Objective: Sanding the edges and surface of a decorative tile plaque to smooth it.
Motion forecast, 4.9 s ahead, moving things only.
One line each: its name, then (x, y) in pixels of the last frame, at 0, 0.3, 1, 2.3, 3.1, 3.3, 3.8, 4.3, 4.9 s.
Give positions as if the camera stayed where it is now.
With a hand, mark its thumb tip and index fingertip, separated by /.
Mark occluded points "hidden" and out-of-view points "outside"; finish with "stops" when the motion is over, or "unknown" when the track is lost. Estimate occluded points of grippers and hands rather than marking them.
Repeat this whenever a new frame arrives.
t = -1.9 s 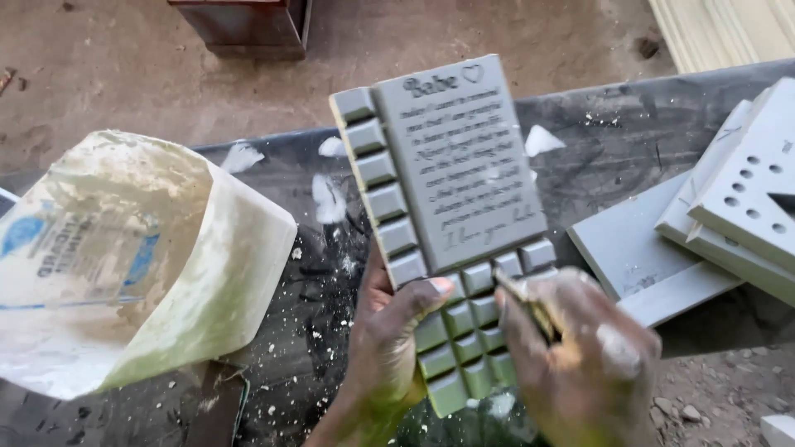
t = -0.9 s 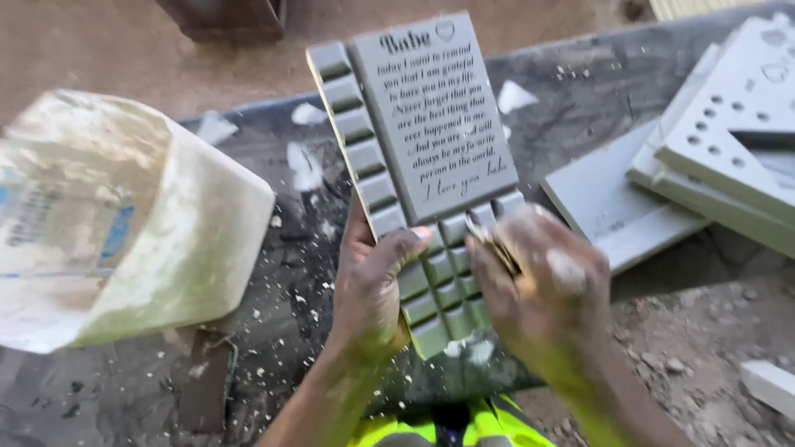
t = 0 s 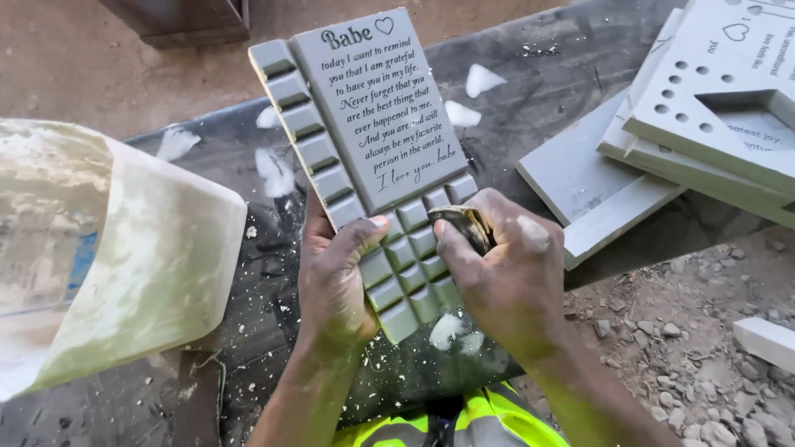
gray chocolate-bar plaque with "Babe" inscription: (376, 174) (365, 175) (384, 199) (402, 209) stops
folded dark sandpaper: (462, 226) (463, 236) (480, 243) (442, 268) (440, 280) (427, 255) (481, 282) (448, 262) (450, 270)
left hand: (383, 227)/(342, 163) (375, 226)/(343, 176) (383, 228)/(366, 194) (327, 253)/(300, 224) (368, 223)/(344, 173) (367, 223)/(343, 175) (370, 229)/(348, 181) stops
right hand: (441, 215)/(440, 227) (441, 220)/(447, 223) (464, 228)/(466, 213) (423, 264)/(438, 242) (425, 262)/(438, 255) (414, 259)/(429, 240) (451, 295)/(462, 295) (424, 254)/(444, 244) (426, 258)/(445, 247)

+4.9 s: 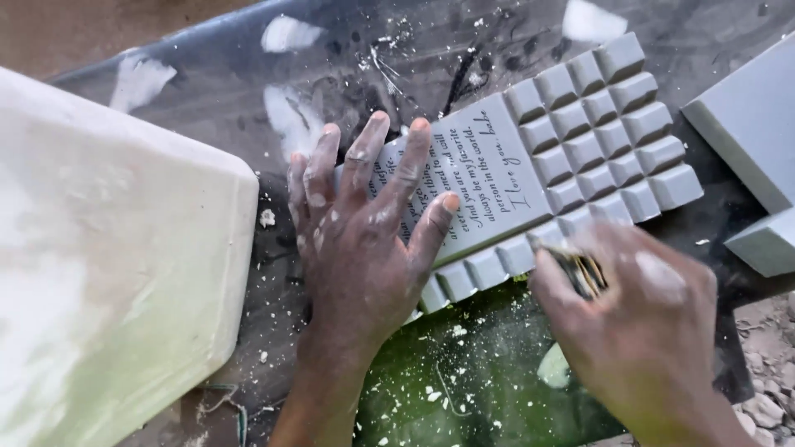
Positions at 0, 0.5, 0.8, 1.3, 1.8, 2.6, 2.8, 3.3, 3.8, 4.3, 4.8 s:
folded dark sandpaper: (575, 267) (566, 233) (573, 234) (596, 266) (584, 301) (553, 266) (551, 281) (534, 247) (545, 271) (544, 259) (518, 253)
right hand: (533, 247)/(566, 231) (529, 228)/(563, 217) (536, 226)/(567, 206) (552, 232)/(568, 234) (534, 276)/(581, 284) (517, 240)/(532, 235) (513, 243)/(530, 237) (508, 231)/(533, 224) (507, 250)/(536, 238) (502, 241)/(525, 245) (491, 240)/(514, 237)

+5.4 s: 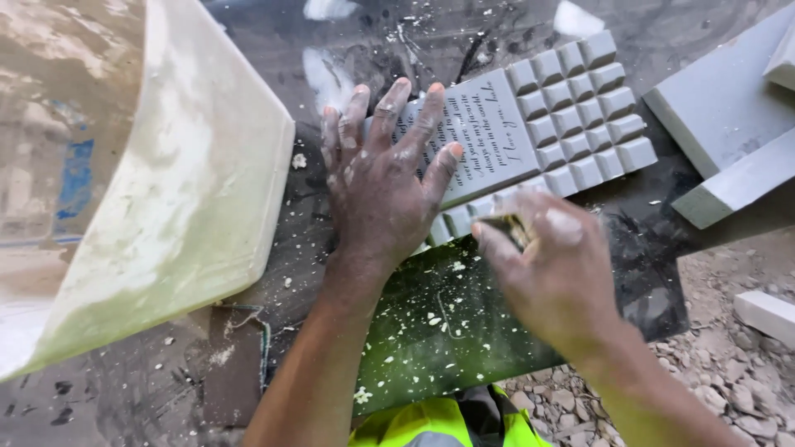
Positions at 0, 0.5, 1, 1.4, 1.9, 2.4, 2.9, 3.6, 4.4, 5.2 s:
folded dark sandpaper: (507, 230) (505, 227) (495, 200) (495, 199) (488, 235) (477, 220) (536, 265) (489, 245) (471, 210) (467, 222)
right hand: (483, 216)/(498, 215) (471, 217)/(483, 210) (469, 192)/(488, 207) (465, 192)/(493, 187) (475, 225)/(493, 215) (470, 226)/(477, 204) (505, 257)/(519, 254) (462, 237)/(487, 212) (447, 213)/(468, 209) (448, 223)/(472, 192)

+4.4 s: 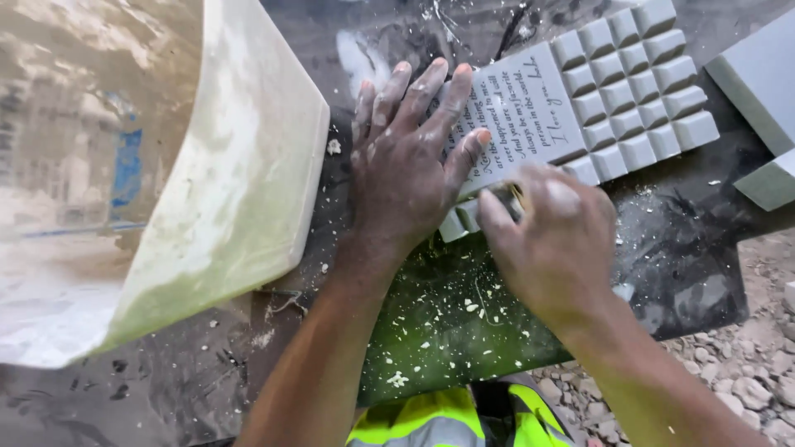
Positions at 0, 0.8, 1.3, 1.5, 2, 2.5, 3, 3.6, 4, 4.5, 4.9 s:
folded dark sandpaper: (509, 199) (505, 211) (499, 232) (495, 218) (488, 196) (591, 397) (668, 445) outside outside outside outside
left hand: (487, 143)/(464, 80) (486, 139)/(464, 74) (487, 138)/(467, 78) (486, 137)/(467, 77) (485, 133)/(466, 71) (476, 125)/(454, 67) (513, 208)/(442, 112) (509, 200)/(436, 113) (492, 188)/(433, 112) (488, 192)/(432, 119) (507, 217)/(439, 139)
right hand: (484, 202)/(505, 198) (484, 212)/(510, 180) (484, 231)/(498, 216) (481, 227)/(498, 194) (478, 197)/(495, 184) (567, 386)/(583, 389) (654, 441)/(666, 404) outside outside outside outside

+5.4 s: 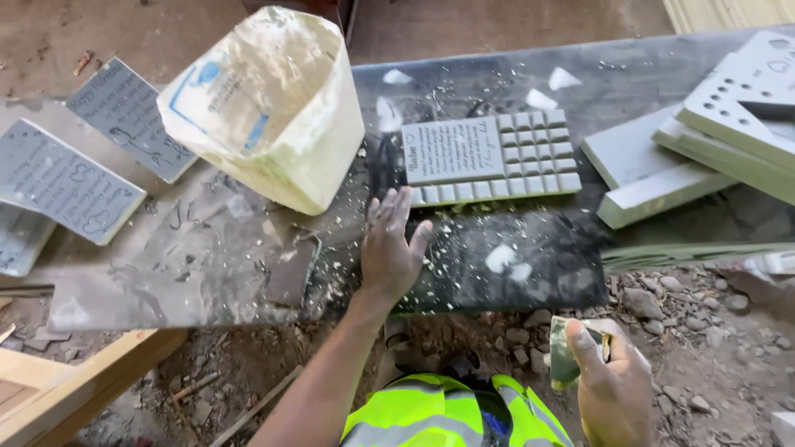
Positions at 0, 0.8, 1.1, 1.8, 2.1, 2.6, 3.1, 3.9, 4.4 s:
folded dark sandpaper: (571, 351) (349, 151) (296, 142) (405, 202) (408, 194) (414, 194) (415, 195) (416, 204) (433, 202)
cut-open white plastic container: (267, 109) (253, 88) (219, 79) (274, 129) stops
left hand: (429, 218)/(409, 186) (360, 145)/(367, 142) (319, 132)/(319, 147) (421, 199)/(403, 199) (421, 192)/(416, 195) (425, 191)/(418, 195) (422, 190)/(418, 196) (422, 202)/(422, 209) (446, 213)/(423, 191)
right hand: (574, 320)/(564, 337) (444, 199)/(446, 186) (481, 148)/(484, 145) (470, 129)/(472, 129) (474, 129)/(476, 134) (432, 171)/(440, 120) (432, 173)/(438, 122) (432, 168)/(440, 122) (429, 165)/(440, 120)

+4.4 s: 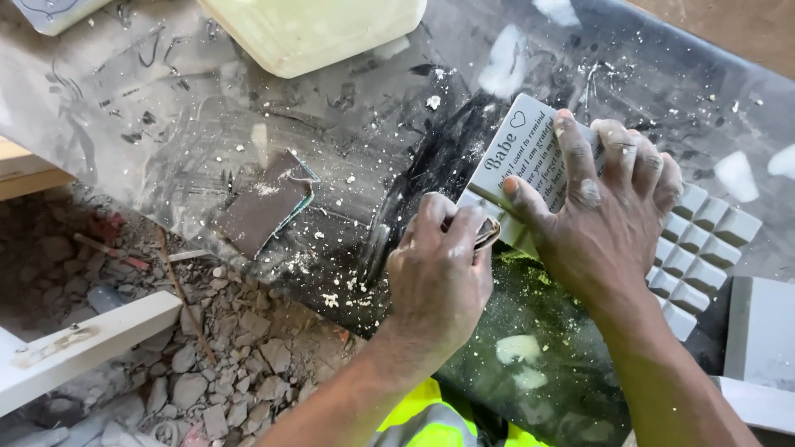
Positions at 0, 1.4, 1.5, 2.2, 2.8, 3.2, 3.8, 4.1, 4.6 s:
gray chocolate-bar plaque with "Babe" inscription: (602, 215) (602, 215) (602, 215) (602, 215) (602, 215) (602, 215) (602, 215) (602, 215) (572, 208)
folded dark sandpaper: (482, 231) (494, 250) (507, 228) (504, 228) (422, 265) (467, 211) (350, 148) stops
left hand: (488, 254)/(478, 212) (487, 266)/(482, 223) (489, 245)/(492, 216) (490, 234)/(493, 217) (445, 270)/(439, 261) (480, 238)/(469, 176) (364, 159)/(322, 66) (498, 219)/(462, 146) (506, 144)/(510, 150)
right hand: (509, 187)/(568, 123) (511, 201)/(569, 132) (511, 201)/(568, 130) (512, 200)/(569, 132) (664, 246)/(676, 223) (639, 338)/(631, 314) (656, 329)/(710, 325) (658, 320)/(715, 313) (655, 331)/(679, 301)

